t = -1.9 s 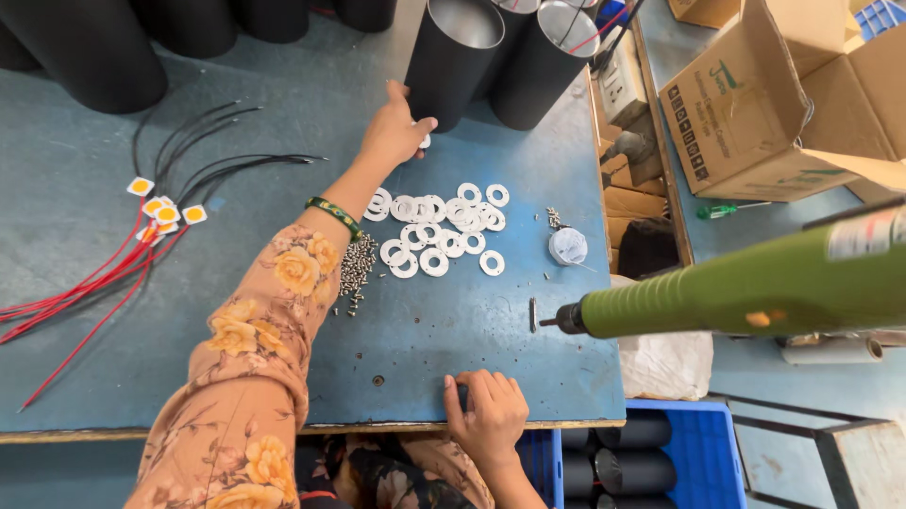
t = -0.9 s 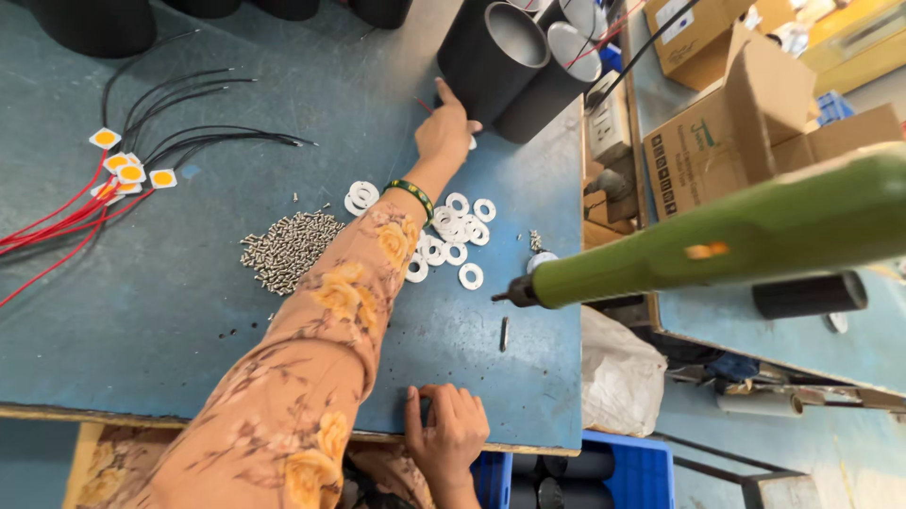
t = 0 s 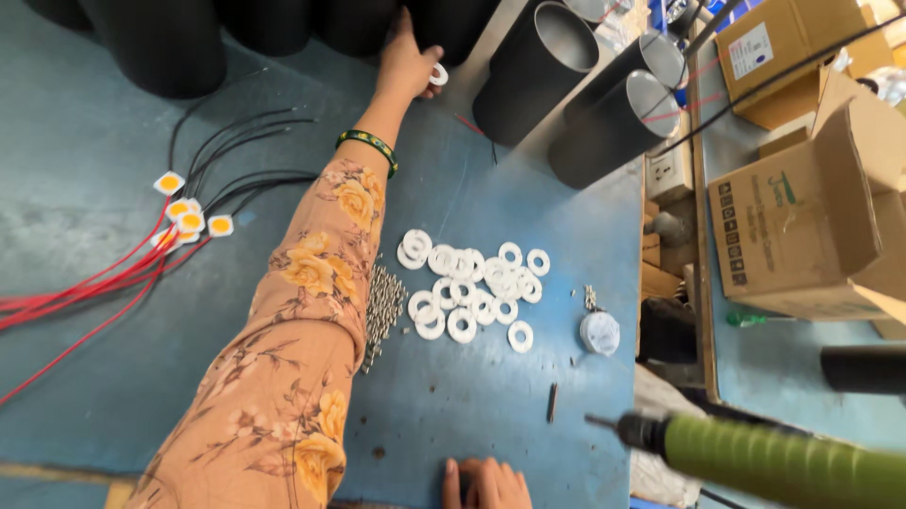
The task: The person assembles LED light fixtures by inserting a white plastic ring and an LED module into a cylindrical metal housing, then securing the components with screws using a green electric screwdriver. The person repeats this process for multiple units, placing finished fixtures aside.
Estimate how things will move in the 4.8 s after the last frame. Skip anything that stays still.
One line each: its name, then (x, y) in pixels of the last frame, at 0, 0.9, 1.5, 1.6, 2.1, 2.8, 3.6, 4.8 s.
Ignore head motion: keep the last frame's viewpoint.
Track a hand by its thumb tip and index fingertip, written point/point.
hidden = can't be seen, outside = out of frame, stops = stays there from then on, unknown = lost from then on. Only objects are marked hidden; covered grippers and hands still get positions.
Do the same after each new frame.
black cylindrical housing: (156, 42) (156, 42) (156, 42) (156, 42) outside outside outside (464, 487)
white plastic ring: (437, 75) (418, 103) (377, 202) (377, 202) (377, 202) (377, 202) (377, 202) hidden
left hand: (442, 49)/outside (425, 82)/(432, 75) (338, 64)/(340, 48) (278, 22)/outside (158, 44)/(121, 7) outside (315, 461)/(359, 440) (289, 417)/(290, 407)
right hand: (454, 464)/(462, 475) (448, 458)/(455, 473) (444, 458)/(452, 473) (444, 459)/(451, 474) (441, 462)/(448, 477) (427, 469)/(437, 482) outside/(364, 459) outside

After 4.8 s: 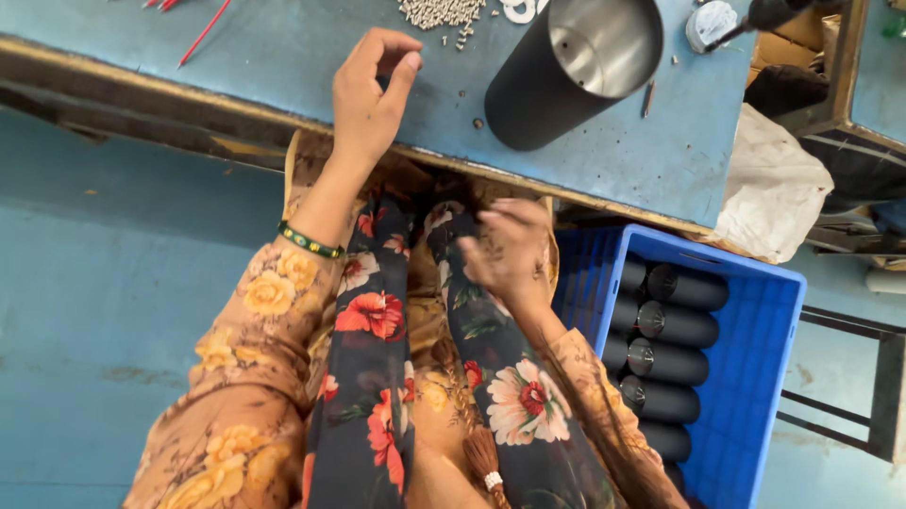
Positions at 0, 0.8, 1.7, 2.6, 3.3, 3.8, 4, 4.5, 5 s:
white plastic ring: hidden hidden hidden hidden (425, 63) (400, 63) stops
LED module with red and black wires: hidden hidden hidden hidden hidden hidden outside outside (480, 200)
left hand: (412, 54)/(410, 47) (426, 56)/(422, 48) (441, 43)/(431, 35) outside (438, 66)/(436, 53) unknown
right hand: (466, 231)/(493, 204) (430, 246)/(445, 228) (420, 164)/(428, 153) (445, 225)/(447, 218) (438, 228)/(440, 219) (433, 228)/(435, 220) (430, 229)/(431, 221) (420, 232)/(421, 225) (448, 225)/(448, 214)

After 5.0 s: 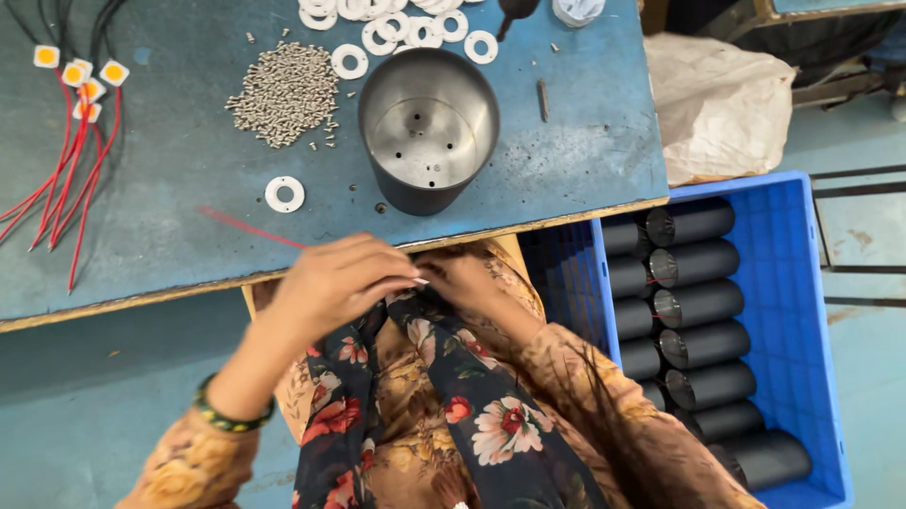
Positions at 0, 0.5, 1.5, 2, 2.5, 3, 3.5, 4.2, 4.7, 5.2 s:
LED module with red and black wires: (419, 280) (459, 243) (459, 251) (460, 250) (468, 246) (478, 225) (535, 271) (526, 275) (469, 263) (501, 221)
left hand: (402, 289)/(407, 271) (443, 248)/(441, 231) (442, 258)/(441, 247) (444, 257)/(441, 245) (453, 250)/(444, 240) (479, 234)/(471, 232) (532, 278)/(522, 270) (521, 282)/(511, 275) (461, 273)/(451, 264) (482, 227)/(479, 218)
right hand: (422, 278)/(419, 265) (640, 135)/(639, 139) (619, 21)/(623, 18) outside (615, 22)/(630, 19) (579, 488)/outside (570, 499)/(572, 508) outside (507, 283)/(514, 272) (627, 54)/(626, 56)

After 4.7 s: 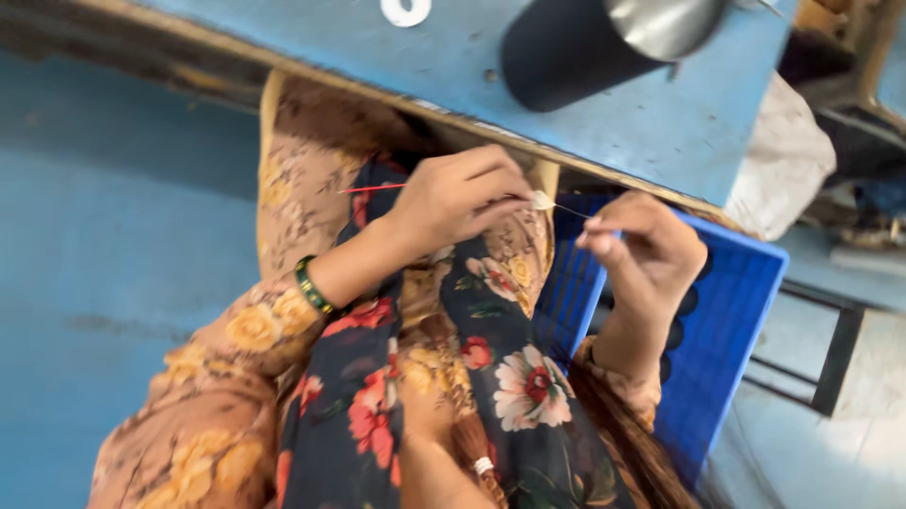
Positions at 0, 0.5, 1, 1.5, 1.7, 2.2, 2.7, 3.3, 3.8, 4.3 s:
LED module with red and black wires: (541, 201) (591, 172) (571, 171) stops
left hand: (525, 208)/(521, 193) (567, 170)/(573, 157) (551, 165)/(551, 155) stops
right hand: (594, 237)/(596, 230) (776, 67)/(765, 70) (773, 9)/(767, 16) (779, 12)/(788, 6) (784, 9)/(784, 6) (786, 17)/outside (778, 10)/(794, 6) (787, 5)/(790, 4) (779, 7)/(783, 5) (771, 15)/(769, 7)

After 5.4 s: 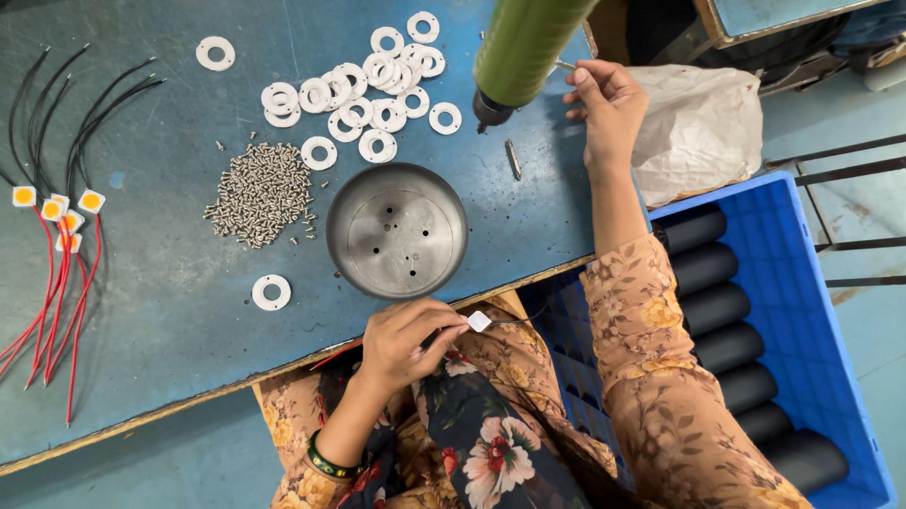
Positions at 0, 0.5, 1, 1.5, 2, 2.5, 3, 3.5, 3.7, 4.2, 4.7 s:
LED module with red and black wires: (478, 321) (479, 321) (479, 321) (479, 318) (481, 320) (481, 319) (482, 320) (457, 327) (442, 333) (412, 356) (400, 359)
thin paste applicator stick: (566, 65) (573, 62) (584, 66) (580, 65) (576, 64) (563, 63) (575, 61) (527, 271) (474, 310) (446, 331) (430, 344)
left hand: (463, 327)/(457, 321) (463, 327)/(457, 321) (463, 326)/(457, 320) (463, 324)/(458, 317) (465, 325)/(460, 319) (465, 324)/(461, 317) (467, 326)/(464, 316) (445, 333)/(434, 329) (428, 342)/(415, 345) (401, 361)/(386, 370) (392, 364)/(373, 379)
right hand: (580, 70)/(578, 65) (576, 73)/(584, 57) (581, 73)/(588, 57) (590, 68)/(589, 71) (585, 69)/(588, 62) (582, 72)/(586, 64) (589, 69)/(595, 61) (543, 256)/(546, 250) (496, 304)/(502, 299) (466, 327)/(474, 319) (456, 336)/(453, 338)

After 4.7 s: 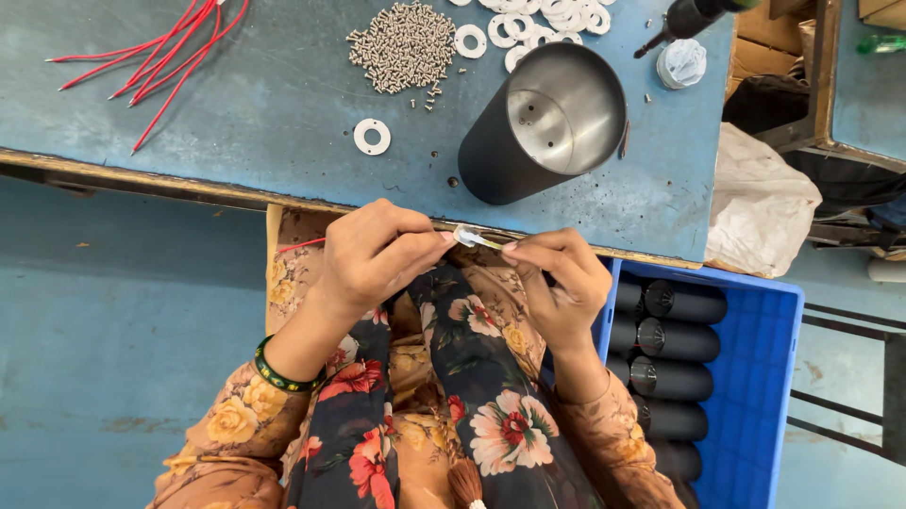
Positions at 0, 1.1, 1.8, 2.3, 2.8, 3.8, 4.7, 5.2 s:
LED module with red and black wires: (466, 235) (453, 225) (448, 221) (445, 221) (450, 224) (411, 208) (390, 206) (442, 231)
thin paste applicator stick: (487, 243) (485, 231) (480, 232) (478, 232) (485, 235) (669, 162) hidden hidden
left hand: (451, 239)/(437, 237) (423, 228)/(428, 226) (425, 221)/(424, 219) (424, 222)/(422, 219) (422, 225)/(426, 222) (394, 204)/(387, 194) (372, 204)/(363, 190) (417, 226)/(415, 217)
right hand: (511, 249)/(514, 245) (518, 243)/(510, 238) (508, 240)/(511, 236) (506, 240)/(509, 238) (522, 239)/(511, 236) (684, 179)/(691, 177) (706, 104)/(723, 86) (458, 266)/(472, 233)

